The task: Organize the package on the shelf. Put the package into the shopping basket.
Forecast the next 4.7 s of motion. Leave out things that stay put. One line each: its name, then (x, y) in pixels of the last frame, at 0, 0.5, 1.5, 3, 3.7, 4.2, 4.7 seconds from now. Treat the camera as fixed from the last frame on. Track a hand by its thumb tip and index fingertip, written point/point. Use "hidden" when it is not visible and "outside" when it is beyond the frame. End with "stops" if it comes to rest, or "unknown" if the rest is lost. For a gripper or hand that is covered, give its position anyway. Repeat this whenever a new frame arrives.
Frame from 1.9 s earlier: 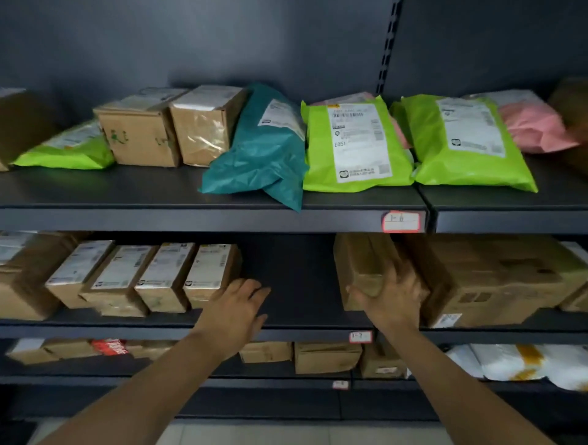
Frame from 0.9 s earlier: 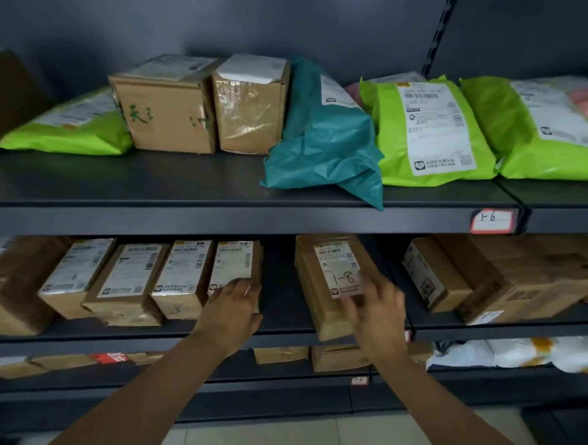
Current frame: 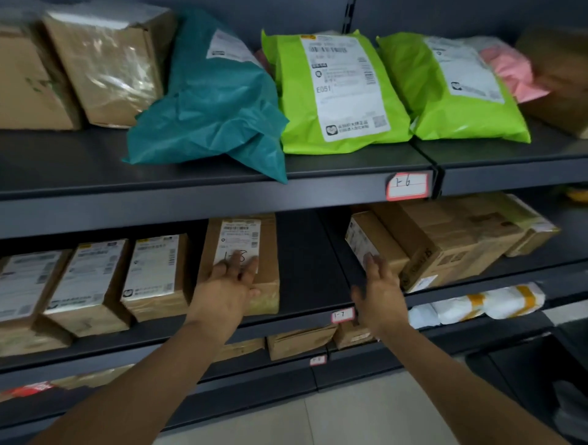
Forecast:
cardboard box marked 1-8: (239, 261) (243, 262) (273, 332) hidden hidden hidden hidden
small cardboard box with red-bordered sticker: (375, 244) (364, 249) (493, 444) outside outside outside outside
left hand: (256, 286)/(259, 247) (253, 281)/(266, 250) outside/(527, 416) outside outside outside outside
right hand: (353, 283)/(368, 252) (365, 271)/(378, 257) outside outside outside outside outside

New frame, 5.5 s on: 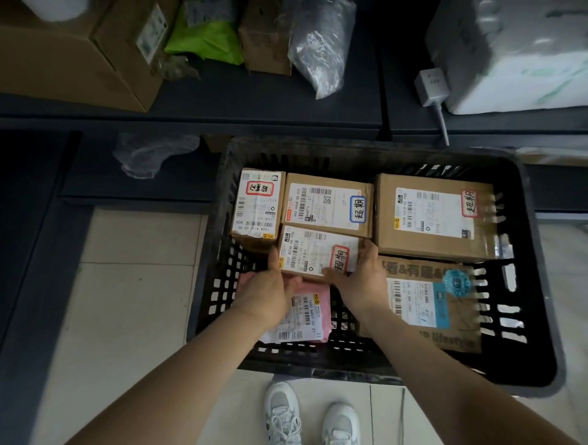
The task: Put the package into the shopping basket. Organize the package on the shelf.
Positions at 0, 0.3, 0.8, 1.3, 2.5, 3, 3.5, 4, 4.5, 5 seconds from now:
small cardboard box with red-bordered sticker: (319, 253) (322, 254) (318, 262) (314, 268) (315, 257) (293, 265) hidden hidden hidden hidden
small pink mailer bag: (289, 310) (289, 310) (291, 315) (290, 319) (288, 310) (256, 344) hidden hidden hidden hidden
left hand: (302, 271)/(275, 235) (302, 287)/(281, 235) (282, 298)/(279, 280) (293, 295)/(290, 281) (274, 320)/(288, 274) (190, 297)/(196, 252) unknown
right hand: (327, 270)/(359, 242) (331, 270)/(356, 246) (334, 298)/(338, 244) (339, 301)/(334, 261) (337, 275)/(321, 243) (302, 266)/(294, 224) unknown

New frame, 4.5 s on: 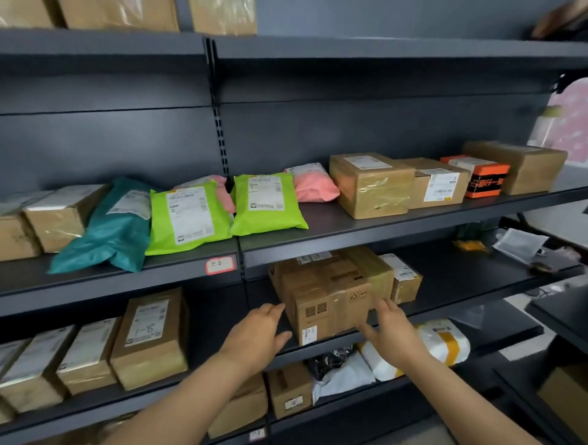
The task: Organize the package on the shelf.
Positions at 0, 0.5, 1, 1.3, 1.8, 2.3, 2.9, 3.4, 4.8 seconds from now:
large SF cardboard box: (322, 294) (328, 293) (306, 312) (300, 329) (278, 327) (241, 316) (244, 310) stops
yellow-taped cardboard box with red-bordered sticker: (372, 273) (372, 273) (372, 273) (372, 273) (372, 273) (372, 273) (365, 278) (362, 283) (334, 302)
left hand: (292, 327)/(285, 294) (299, 293)/(295, 305) (281, 331)/(274, 340) (276, 370)/(259, 353) (265, 361)/(235, 331) (216, 332)/(218, 305) (296, 340)/(305, 306) (282, 325)/(279, 309) (330, 310)/(312, 316)
right hand: (357, 319)/(370, 289) (352, 283)/(360, 289) (339, 313)/(342, 312) (340, 348)/(341, 344) (314, 335)/(317, 331) (268, 316)/(267, 306) (360, 283)/(374, 262) (360, 295)/(378, 274) (353, 316)/(356, 321)

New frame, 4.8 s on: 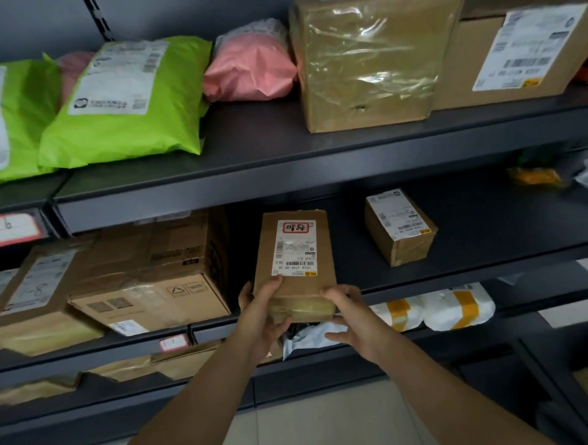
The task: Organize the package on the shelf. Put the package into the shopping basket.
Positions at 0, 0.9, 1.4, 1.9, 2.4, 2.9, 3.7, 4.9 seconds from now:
yellow-taped cardboard box with red-bordered sticker: (296, 264) outside hidden hidden hidden hidden hidden hidden
left hand: (282, 279)/(264, 279) outside unknown
right hand: (318, 289)/(326, 291) outside unknown

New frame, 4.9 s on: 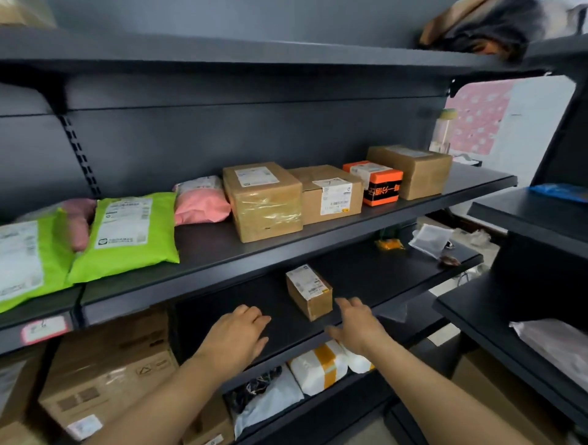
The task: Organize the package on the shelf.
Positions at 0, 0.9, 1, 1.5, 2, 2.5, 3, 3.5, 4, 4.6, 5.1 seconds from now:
small narrow cardboard box with white label: (309, 292) (292, 297) (272, 308) (213, 338) (207, 332) stops
left hand: (262, 360)/(265, 333) (249, 359)/(247, 337) (241, 364)/(242, 338) (216, 343)/(215, 321) (252, 354)/(257, 325) (329, 387)/(343, 358) (329, 376)/(328, 343) (327, 375)/(321, 339) (325, 372)/(319, 339) (287, 387)/(285, 358) (256, 391)/(239, 366)
right hand: (325, 325)/(337, 300) (290, 319)/(297, 289) (271, 333)/(276, 300) (227, 358)/(223, 320) (314, 346)/(313, 316) (366, 359)/(374, 339) (362, 363)/(370, 340) (351, 359)/(356, 332) (356, 359)/(358, 334) (308, 377)/(304, 351) (278, 370)/(282, 350)

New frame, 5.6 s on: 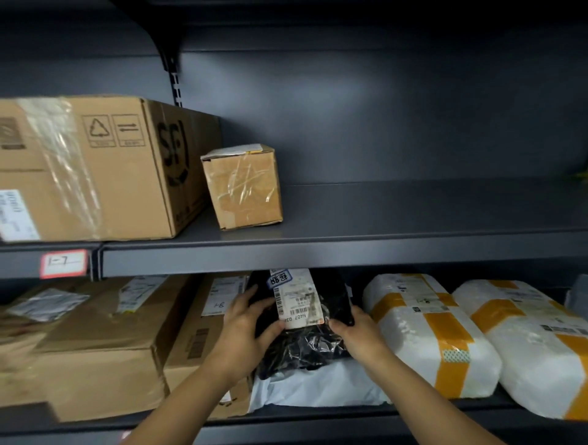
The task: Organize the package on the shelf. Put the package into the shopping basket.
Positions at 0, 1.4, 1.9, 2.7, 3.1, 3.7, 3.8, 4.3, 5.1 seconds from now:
black plastic package with white label: (301, 318) outside hidden hidden hidden hidden hidden hidden hidden
left hand: (284, 321)/(275, 296) (433, 338)/(415, 309) unknown
right hand: (327, 321)/(337, 311) outside unknown

